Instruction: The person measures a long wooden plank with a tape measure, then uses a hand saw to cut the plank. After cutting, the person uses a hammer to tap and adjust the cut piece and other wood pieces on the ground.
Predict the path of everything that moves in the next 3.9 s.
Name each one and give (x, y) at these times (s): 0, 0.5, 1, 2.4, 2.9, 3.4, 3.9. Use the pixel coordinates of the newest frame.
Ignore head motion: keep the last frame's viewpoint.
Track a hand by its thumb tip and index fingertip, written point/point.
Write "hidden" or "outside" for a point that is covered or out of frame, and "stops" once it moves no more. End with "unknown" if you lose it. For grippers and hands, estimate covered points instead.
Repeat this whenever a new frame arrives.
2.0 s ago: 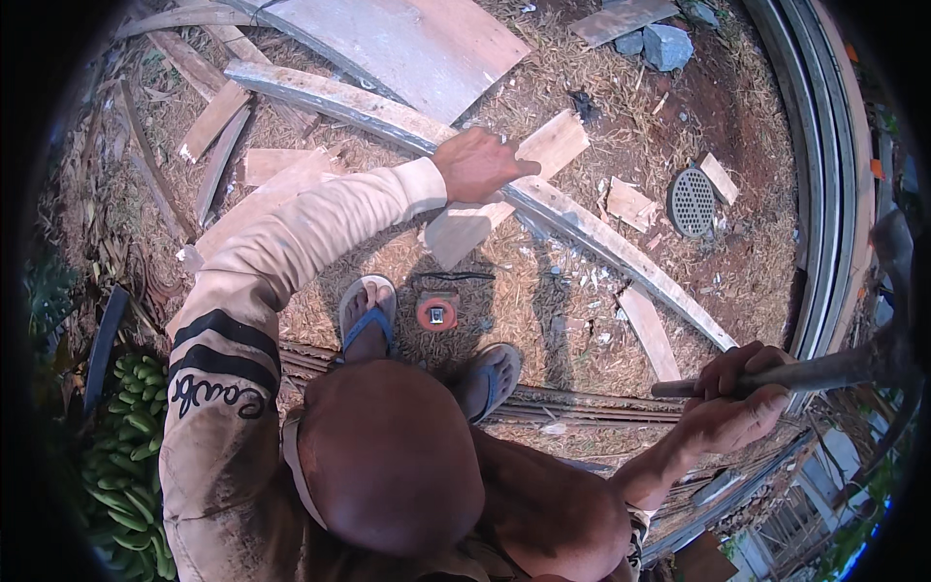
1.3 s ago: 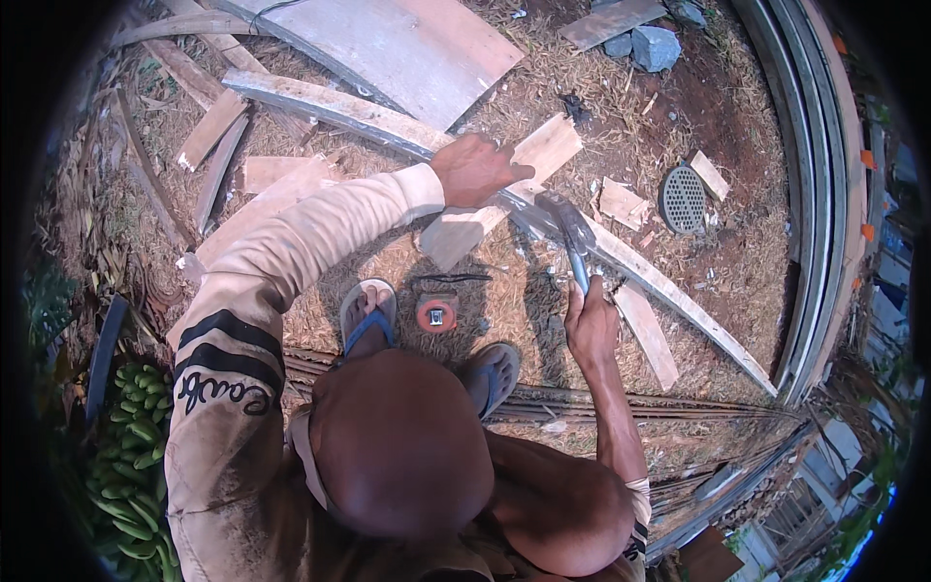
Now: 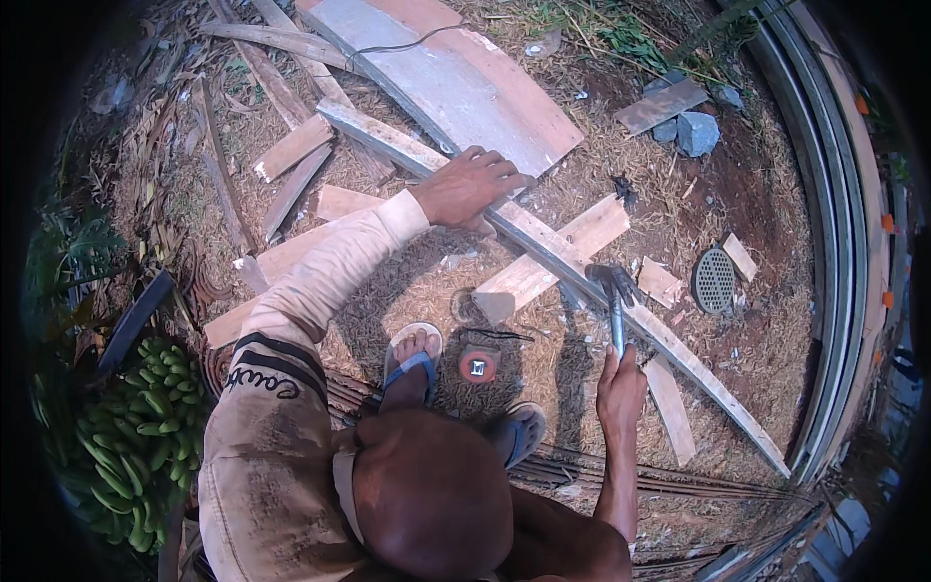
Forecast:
claw hammer with metal handle: (615, 319) (673, 320) (571, 307) (606, 451) (644, 406) (665, 403) (620, 413)
long wooden plank: (545, 244) (554, 252) (567, 270) (576, 322) (565, 317) stops
left hand: (487, 227)/(532, 181) (512, 238)/(511, 206) (504, 239)/(505, 206) (561, 352)/(605, 318) (563, 345)/(607, 314) stops
right hand: (610, 352)/(617, 358) (645, 359)/(632, 360) (573, 338)/(582, 344) (589, 451)/(598, 439) (655, 387)/(639, 410) (693, 411)/(667, 418) (681, 407)/(655, 427)

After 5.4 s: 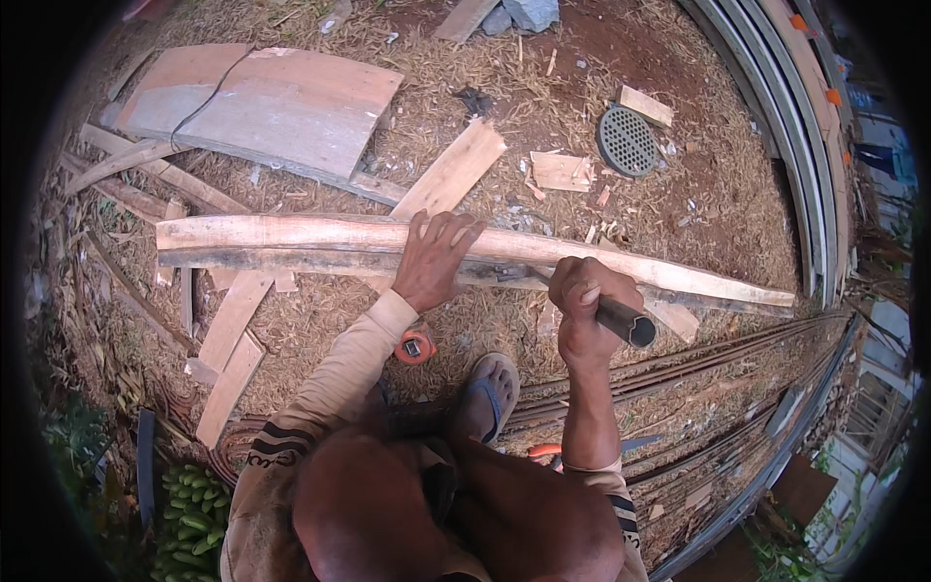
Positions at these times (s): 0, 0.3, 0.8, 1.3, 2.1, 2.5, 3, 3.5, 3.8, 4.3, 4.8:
claw hammer with metal handle: (582, 297) (590, 258) (601, 245) (605, 244) (591, 247) (564, 256) (440, 106) (346, 79) (346, 89) (322, 100) (311, 127)
long wooden plank: (463, 255) (398, 238) (368, 232) (367, 223) (378, 232) (399, 241) (286, 179) (227, 172) (234, 173) (204, 189) (274, 163)
rough dark timber with a white end: (128, 295) (128, 295) (128, 295) (128, 295) (153, 311) (144, 312) (161, 313) (330, 333) (322, 292) (312, 260) (321, 222)
left hand: (466, 284)/(483, 225) (403, 283)/(390, 247) (233, 340)/(222, 334) (193, 328)/(186, 342) (195, 347)/(180, 362) (191, 360)/(186, 374) (240, 432)/(214, 423) (318, 424)/(294, 394) (325, 350)/(294, 317) (305, 301)/(258, 267) (291, 97)/(290, 100)
right hand: (569, 281)/(574, 307) (613, 235)/(597, 276) (645, 216)/(625, 265) (648, 212)/(632, 258) (627, 220)/(614, 263) (560, 238)/(563, 280) (231, 31)/(287, 57) (140, 99)/(180, 95) (143, 122)/(191, 113) (114, 157)/(159, 162) (100, 170)/(138, 157)

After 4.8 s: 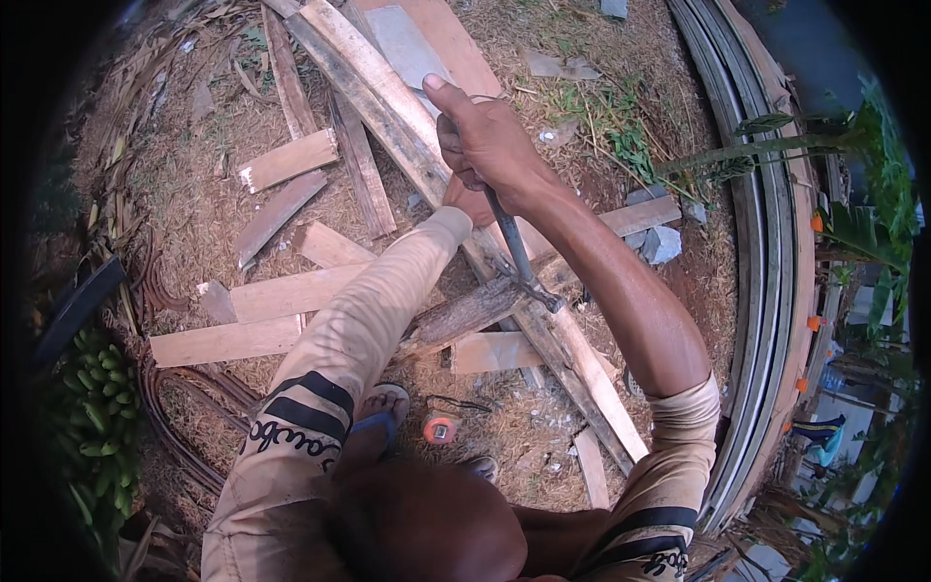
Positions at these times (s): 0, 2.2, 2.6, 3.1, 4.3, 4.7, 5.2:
claw hammer with metal handle: (506, 227) (510, 460) stops
long wooden plank: (492, 247) (662, 501) (662, 501) (662, 501) (578, 380) (588, 375) (581, 392)
rough dark timber with a white end: (458, 317) (458, 317) (425, 279) (379, 225) (394, 327) stops
left hand: (515, 190)/(505, 185) (497, 407)/(511, 374) (423, 288)/(418, 256) (362, 275)/(355, 222) (393, 278)/(450, 239) (479, 267)/(501, 244) (412, 255)/(434, 224)
right hand: (430, 87)/(473, 146) (510, 434)/(510, 433) (596, 331)/(600, 310) (644, 394)/(642, 366) (580, 442)/(585, 404) (591, 426)/(608, 404) (562, 418)/(575, 413)

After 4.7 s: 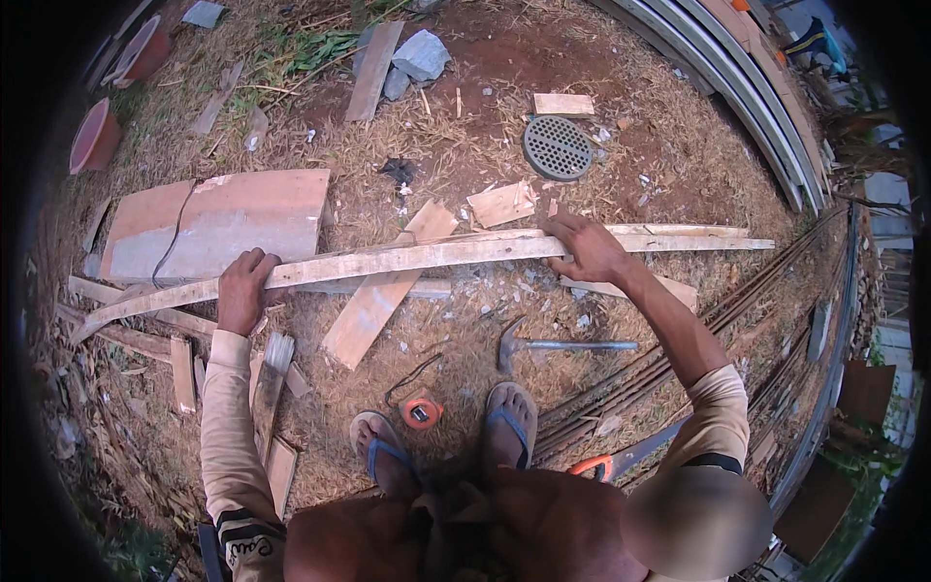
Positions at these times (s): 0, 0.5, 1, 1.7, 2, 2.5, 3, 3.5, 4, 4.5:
claw hammer with metal handle: (557, 345) (557, 345) (557, 345) (557, 345) (557, 345) (557, 345) (566, 342) (569, 375) (560, 322) (557, 394)
long wooden plank: (422, 256) (402, 293) (405, 309) (413, 318) (413, 326) (429, 318) (414, 320) (407, 321) stops
left hand: (284, 291)/(270, 264) (252, 341)/(241, 308) (385, 328)/(370, 291) (424, 334)/(401, 303) (427, 338)/(400, 314) (421, 334)/(398, 309) (420, 333)/(398, 306) stops
right hand: (551, 261)/(546, 223) (505, 291)/(521, 268) (502, 303)/(493, 281) (513, 310)/(508, 295) (515, 315)/(507, 298) (555, 366)/(556, 352) (561, 354)/(566, 341) (558, 393)/(561, 380) (542, 362)/(526, 345) (537, 384)/(519, 364)

